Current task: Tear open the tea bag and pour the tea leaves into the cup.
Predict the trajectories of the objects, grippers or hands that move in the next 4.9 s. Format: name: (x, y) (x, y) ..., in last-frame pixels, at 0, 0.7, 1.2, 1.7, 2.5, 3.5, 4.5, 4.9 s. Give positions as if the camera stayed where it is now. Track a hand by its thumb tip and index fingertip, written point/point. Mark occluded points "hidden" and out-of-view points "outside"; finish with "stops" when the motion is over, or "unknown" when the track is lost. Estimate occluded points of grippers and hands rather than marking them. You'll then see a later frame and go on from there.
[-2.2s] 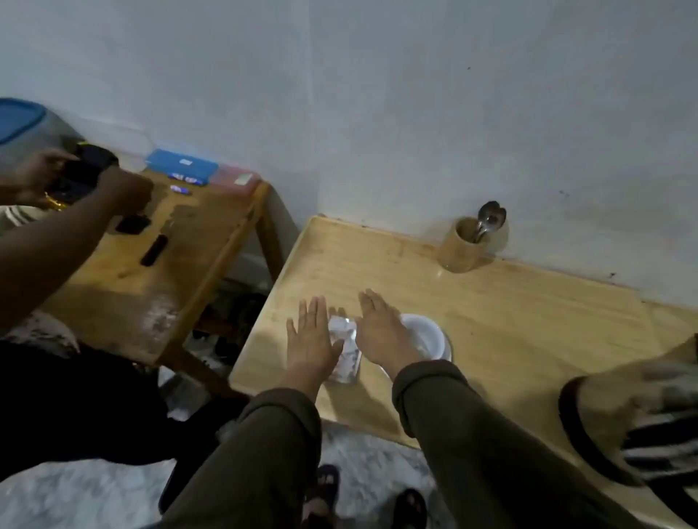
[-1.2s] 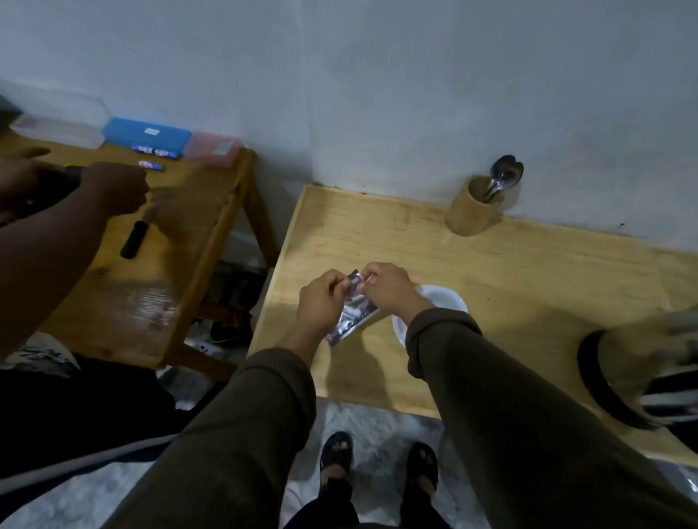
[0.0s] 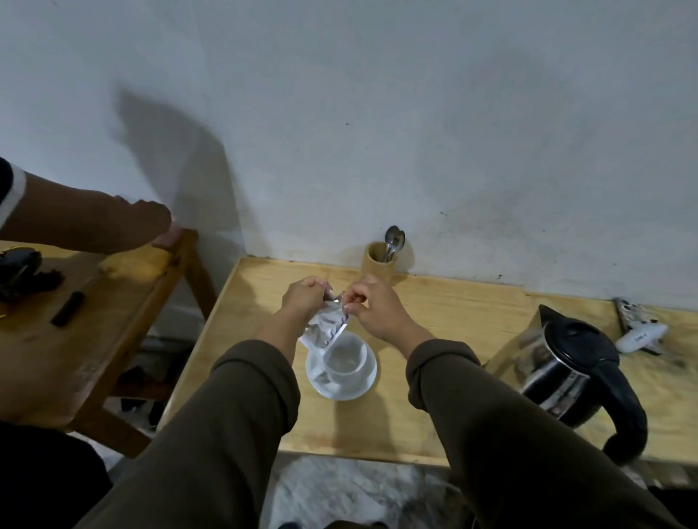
silver foil tea sachet: (325, 326) (332, 348) (333, 363) (342, 343) (339, 330) (342, 334) (278, 357) (265, 378)
left hand: (322, 285)/(332, 293) (320, 309)/(328, 317) (325, 342)/(315, 351) (322, 321)/(328, 335) (317, 307)/(325, 330) (330, 332)/(329, 339) (266, 351)/(270, 346) (251, 378)/(253, 378)
right hand: (346, 306)/(345, 305) (363, 334)/(362, 335) (355, 370)/(342, 351) (356, 345)/(355, 345) (351, 342)/(370, 347) (351, 342)/(356, 344) (303, 360)/(289, 360) (268, 398)/(278, 390)

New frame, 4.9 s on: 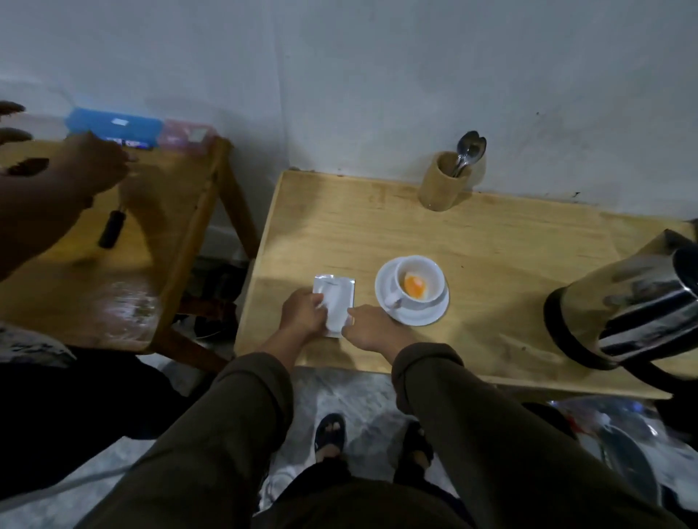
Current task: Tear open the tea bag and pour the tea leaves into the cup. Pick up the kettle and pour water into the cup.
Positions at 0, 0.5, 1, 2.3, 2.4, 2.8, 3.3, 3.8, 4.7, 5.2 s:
steel electric kettle with black handle: (638, 311) (638, 311) (638, 311) (548, 309) (531, 310) (513, 313) (515, 321) (515, 321) (523, 323) (522, 321)
left hand: (321, 304)/(321, 303) (361, 315)/(339, 293) (457, 346)/(427, 313) (414, 300)/(387, 317) (408, 296)/(377, 315) (400, 289)/(385, 304) stops
right hand: (346, 325)/(351, 315) (407, 305)/(395, 293) (643, 342)/(637, 312) (644, 316)/(643, 304) (622, 313)/(615, 299) (568, 289)/(572, 284) (551, 280)/(553, 273) (548, 276)/(550, 261) (556, 277)/(560, 265) (549, 273)/(556, 260)

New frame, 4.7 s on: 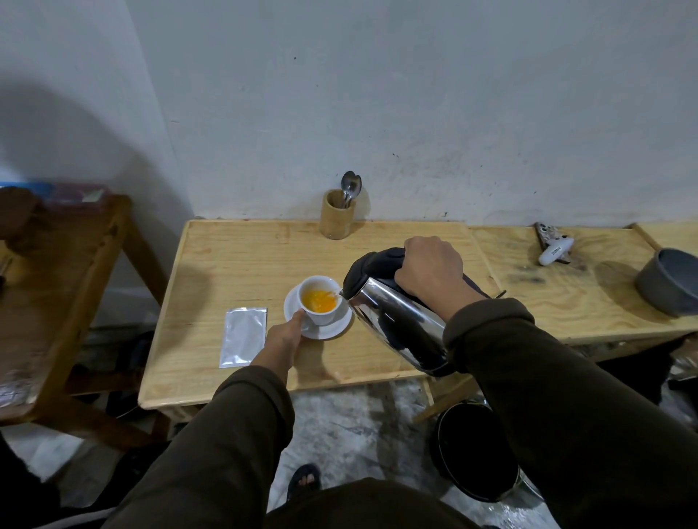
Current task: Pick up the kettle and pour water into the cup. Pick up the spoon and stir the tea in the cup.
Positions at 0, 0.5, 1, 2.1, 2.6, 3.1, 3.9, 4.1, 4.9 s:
steel electric kettle with black handle: (401, 311) (400, 309) (401, 308) (475, 287) (542, 284) (534, 288) (531, 294) (474, 264) (474, 264)
left hand: (304, 305)/(296, 325) (304, 305)/(297, 325) (305, 305)/(296, 325) (344, 334)/(323, 334) (364, 343)/(325, 331) (365, 348)/(325, 331) (349, 345)/(329, 332) (333, 346)/(314, 337) (280, 319)/(293, 329)
right hand: (407, 265)/(410, 255) (401, 262)/(406, 252) (403, 261)/(408, 250) (509, 283)/(507, 272) (556, 302)/(560, 287) (544, 307)/(546, 295) (537, 322)/(573, 316) (506, 323)/(525, 313) (371, 213)/(369, 217)

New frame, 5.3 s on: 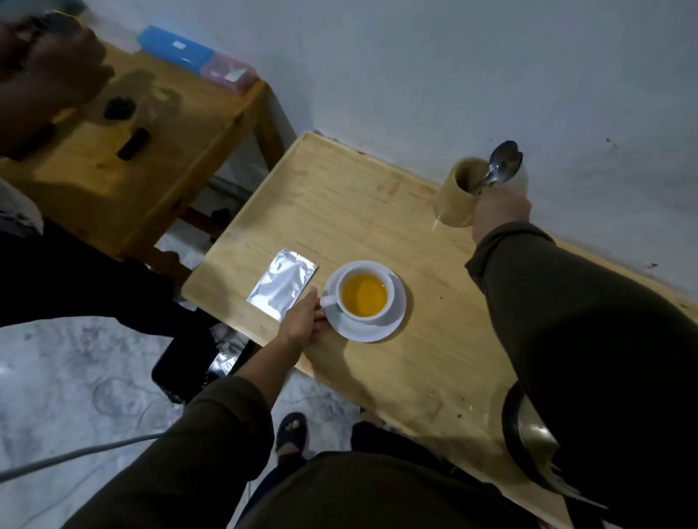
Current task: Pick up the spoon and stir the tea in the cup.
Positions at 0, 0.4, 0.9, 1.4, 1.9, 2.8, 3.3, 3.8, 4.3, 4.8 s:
metal spoon: (491, 178) (494, 173) (514, 123) (379, 295) (365, 307) (357, 292) (365, 300) (354, 303) (349, 298) (351, 293)
left hand: (315, 287)/(330, 306) (317, 285)/(332, 305) (325, 287)/(337, 295) (339, 294)/(343, 304) stops
right hand: (494, 187)/(493, 191) (507, 173)/(502, 172) (524, 115)/(519, 112) (385, 289)/(394, 302) (381, 302)/(386, 299) (378, 287)/(369, 282) (384, 283)/(375, 283) (379, 284)/(367, 289) (369, 280)/(357, 284) (368, 281)/(358, 279)

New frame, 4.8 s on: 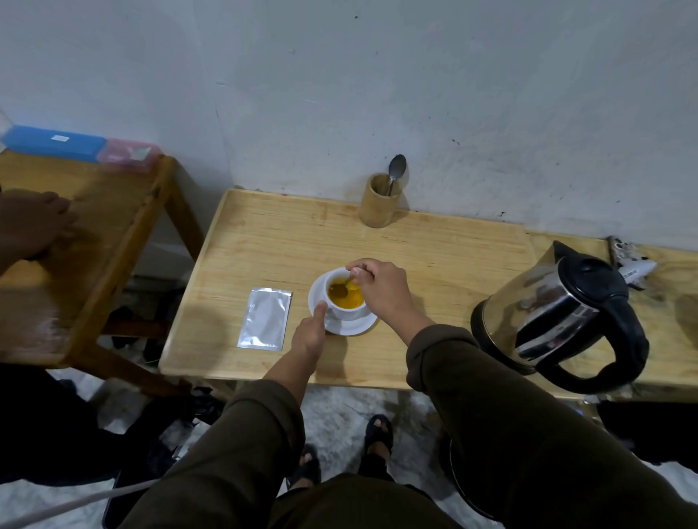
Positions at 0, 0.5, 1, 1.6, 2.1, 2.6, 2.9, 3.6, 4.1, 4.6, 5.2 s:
metal spoon: (347, 284) (353, 280) (354, 279) (350, 279) (356, 280) (358, 280) (348, 286) (379, 324) (412, 320) (405, 318) (405, 318)
left hand: (325, 298)/(328, 316) (325, 298)/(327, 316) (323, 299)/(327, 316) (323, 298)/(326, 316) (323, 298)/(326, 316) (323, 298)/(327, 315) (324, 299)/(327, 315) (323, 297)/(325, 318) (339, 327)/(322, 325) (338, 328)/(318, 325) (329, 325)/(316, 322)
right hand: (357, 268)/(347, 272) (359, 270)/(350, 268) (361, 266)/(351, 267) (361, 268)/(349, 269) (364, 268)/(352, 269) (366, 266)/(355, 270) (357, 278)/(348, 276) (395, 348)/(388, 348) (413, 358)/(415, 351) (412, 336)/(410, 343) (406, 335)/(407, 340)

